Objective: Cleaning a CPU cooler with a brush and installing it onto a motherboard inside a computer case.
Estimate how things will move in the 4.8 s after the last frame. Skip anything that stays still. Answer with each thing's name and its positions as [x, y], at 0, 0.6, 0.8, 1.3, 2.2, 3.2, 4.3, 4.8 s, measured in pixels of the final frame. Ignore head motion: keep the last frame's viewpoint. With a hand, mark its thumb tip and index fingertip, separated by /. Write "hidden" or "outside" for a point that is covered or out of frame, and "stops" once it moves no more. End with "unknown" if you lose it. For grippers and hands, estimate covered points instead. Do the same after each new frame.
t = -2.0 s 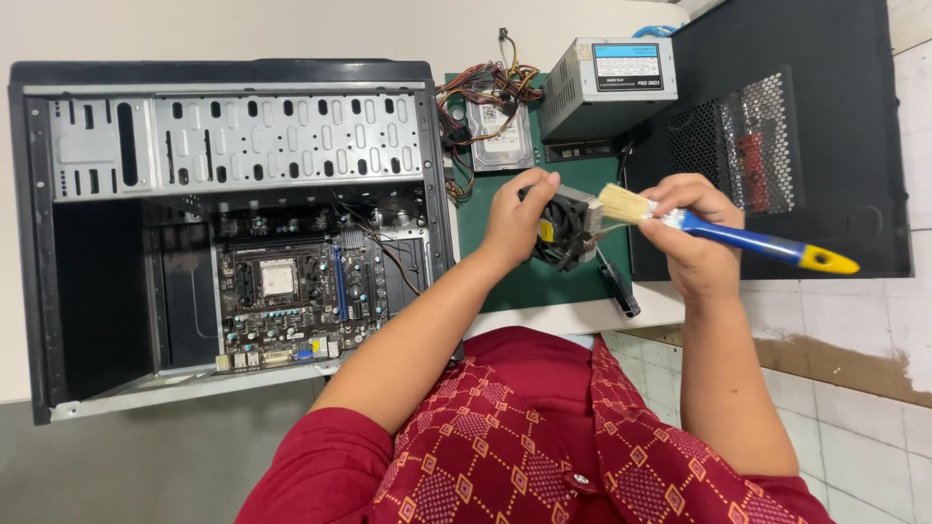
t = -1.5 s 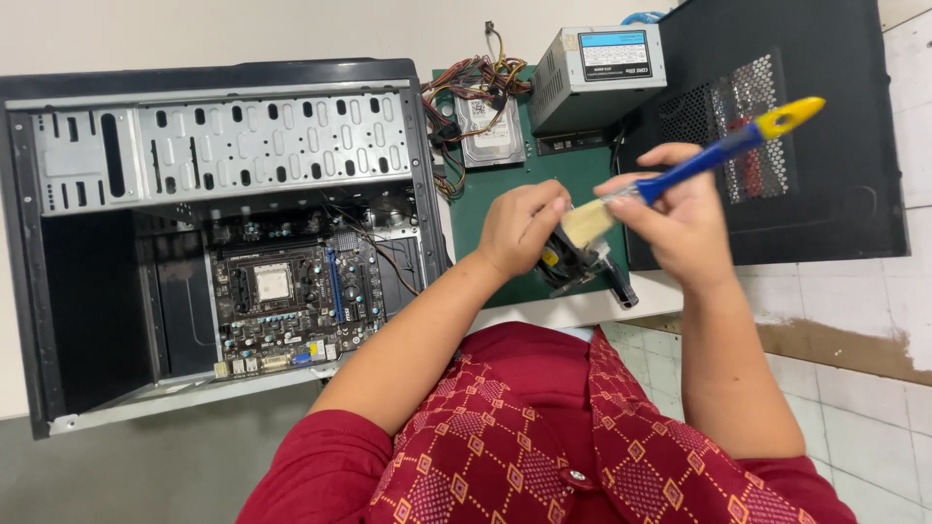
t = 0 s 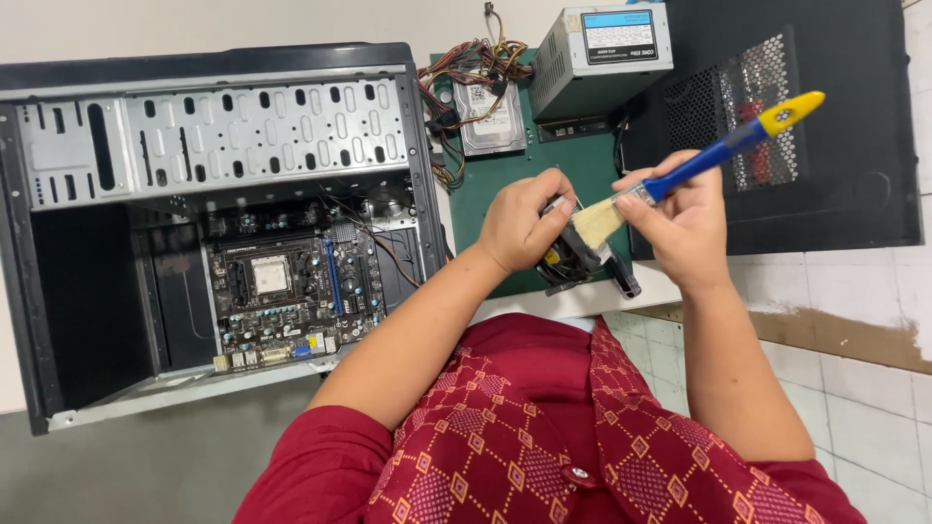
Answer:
black CPU cooler with fan and heatsink: [565, 247] [566, 242] [566, 236] [558, 221] [508, 172] [518, 182] [508, 173] [508, 172]
paintbrush with blue and yellow handle: [689, 169] [705, 181] [729, 170] [752, 171] [628, 195] [672, 167] [624, 238] [603, 248]
left hand: [572, 208]/[569, 205] [563, 197]/[565, 200] [557, 192]/[563, 197] [529, 171]/[546, 184] [483, 162]/[507, 167] [490, 155]/[514, 174] stops
right hand: [621, 199]/[661, 170] [634, 203]/[678, 178] [647, 193]/[697, 168] [652, 180]/[710, 172] [586, 201]/[604, 195] [615, 176]/[636, 175] [567, 230]/[570, 224] [573, 246]/[569, 250]

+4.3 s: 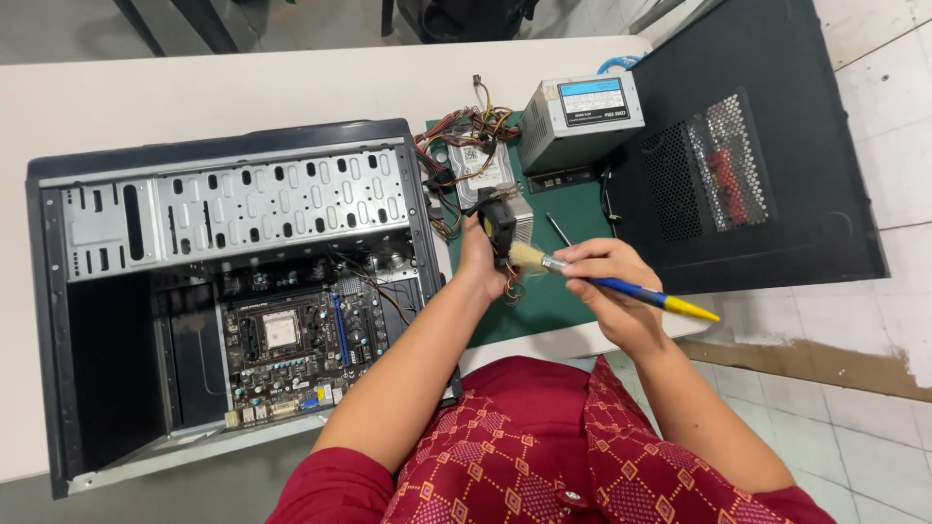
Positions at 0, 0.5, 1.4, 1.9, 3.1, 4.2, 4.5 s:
black CPU cooler with fan and heatsink: [504, 224] [503, 224] [502, 222] [514, 235] [505, 330] [293, 322] [297, 307]
paintbrush with blue and yellow handle: [609, 284] [592, 293] [588, 289] [640, 271] [566, 271] [555, 250] [555, 250]
left hand: [485, 208]/[504, 227] [488, 209]/[506, 227] [487, 210]/[508, 229] [496, 209]/[517, 232] [477, 304]/[495, 308] [265, 288]/[265, 292] [270, 278]/[269, 286]
right hand: [558, 278]/[560, 272] [566, 292]/[562, 296] [574, 285]/[566, 290] [642, 256]/[628, 274] [592, 298]/[586, 298] [329, 370]/[306, 270] [325, 344]/[313, 280]

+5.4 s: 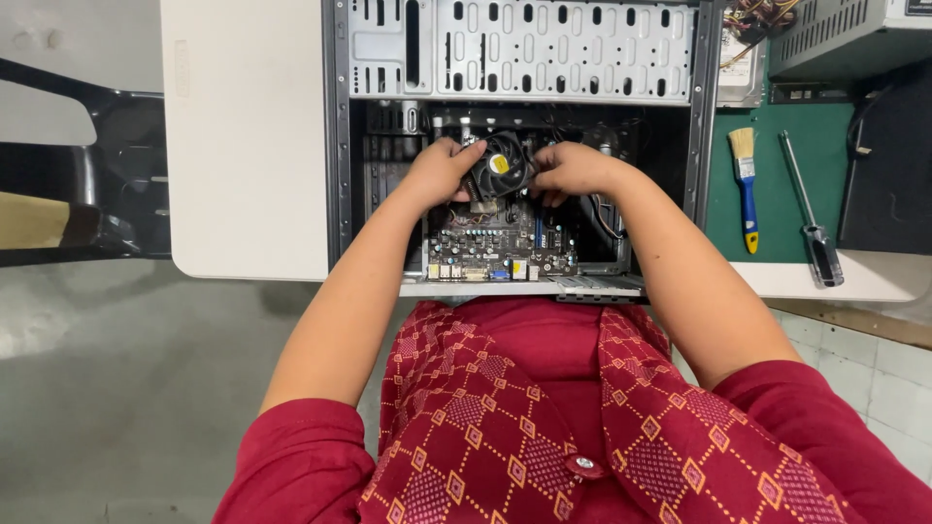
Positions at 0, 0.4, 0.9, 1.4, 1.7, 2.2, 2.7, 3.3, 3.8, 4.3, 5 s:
black CPU cooler with fan and heatsink: [501, 166] [507, 176] [495, 186] [515, 159] [509, 165] [488, 198] stops
left hand: [484, 145]/[466, 161] [492, 157]/[480, 171] [481, 161]/[458, 164] [450, 222]/[471, 216] [449, 179]/[435, 177] [456, 180]/[441, 190] [462, 201]/[449, 202] [466, 195]/[442, 191] [465, 204]/[443, 193] [472, 213]/[443, 190] [473, 213]/[441, 206]
right hand: [533, 187]/[528, 184] [526, 205]/[537, 155] [505, 219]/[496, 155] [519, 193]/[528, 133] [513, 200]/[522, 140] [496, 228]/[492, 170] [494, 233]/[490, 171] [492, 230]/[491, 169] [493, 232]/[491, 170] [506, 233]/[502, 172] [502, 236]/[498, 170]

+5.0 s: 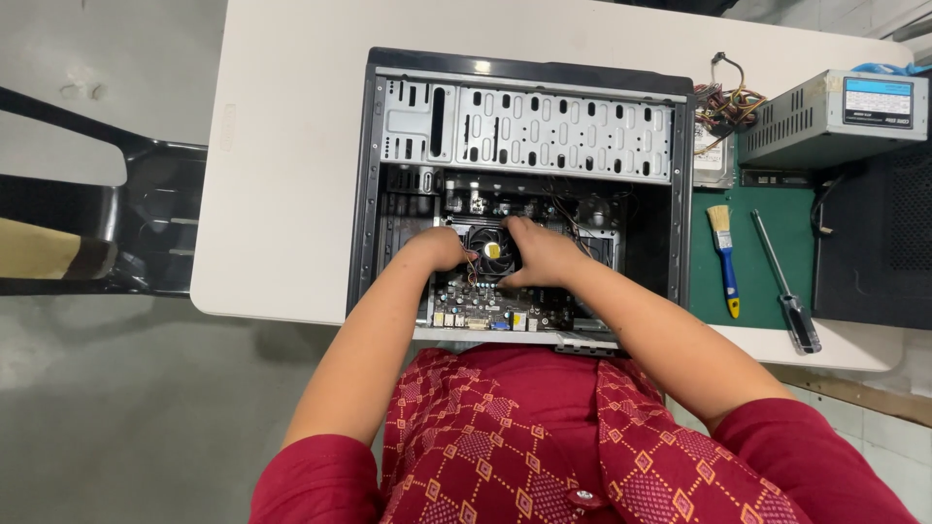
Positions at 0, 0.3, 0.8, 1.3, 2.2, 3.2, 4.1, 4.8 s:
left hand: [480, 263]/[450, 256] [477, 258]/[448, 254] [477, 247]/[458, 248] [480, 254]/[452, 251] [478, 251]/[447, 263] [476, 252]/[456, 263] [478, 243]/[458, 251] [480, 242]/[457, 250]
right hand: [507, 285]/[505, 225] [505, 280]/[504, 223] [507, 274]/[508, 217] [501, 282]/[505, 222] [519, 276]/[507, 233] [493, 282]/[495, 227] [492, 270]/[497, 213] [508, 279]/[502, 222]

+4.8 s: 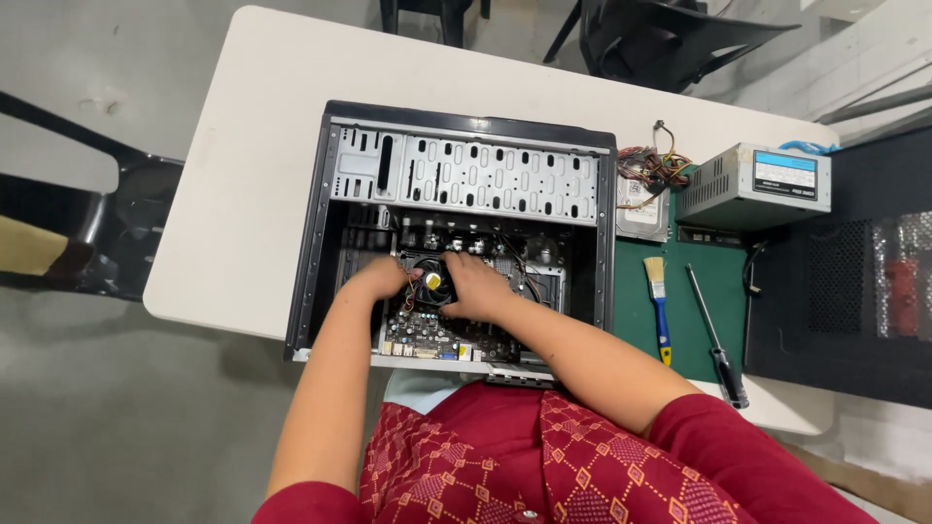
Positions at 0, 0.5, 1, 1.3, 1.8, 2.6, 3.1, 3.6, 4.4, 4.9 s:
right hand: [444, 313]/[444, 260] [452, 306]/[472, 297] [469, 285]/[479, 292] [469, 291]/[480, 292] [474, 288]/[482, 294] [472, 288]/[466, 288] [464, 293]/[466, 264] [459, 292]/[456, 272] [465, 290]/[460, 263] [466, 289]/[465, 263]

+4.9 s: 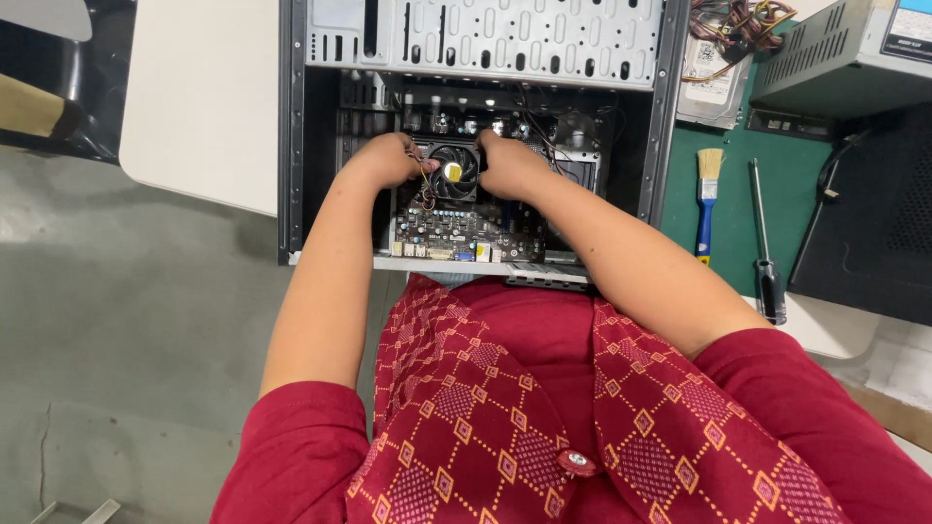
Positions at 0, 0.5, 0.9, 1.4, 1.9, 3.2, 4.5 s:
left hand: [431, 171]/[419, 165] [433, 171]/[414, 179] [434, 166]/[419, 176] [426, 171]/[413, 176] [422, 177]/[404, 185] [430, 171]/[411, 175] [428, 169]/[415, 175]
right hand: [485, 178]/[482, 146] [483, 179]/[483, 146] [484, 178]/[484, 150] [510, 159]/[510, 149] [503, 168]/[486, 156] [494, 182]/[490, 172] [495, 184]/[491, 170]

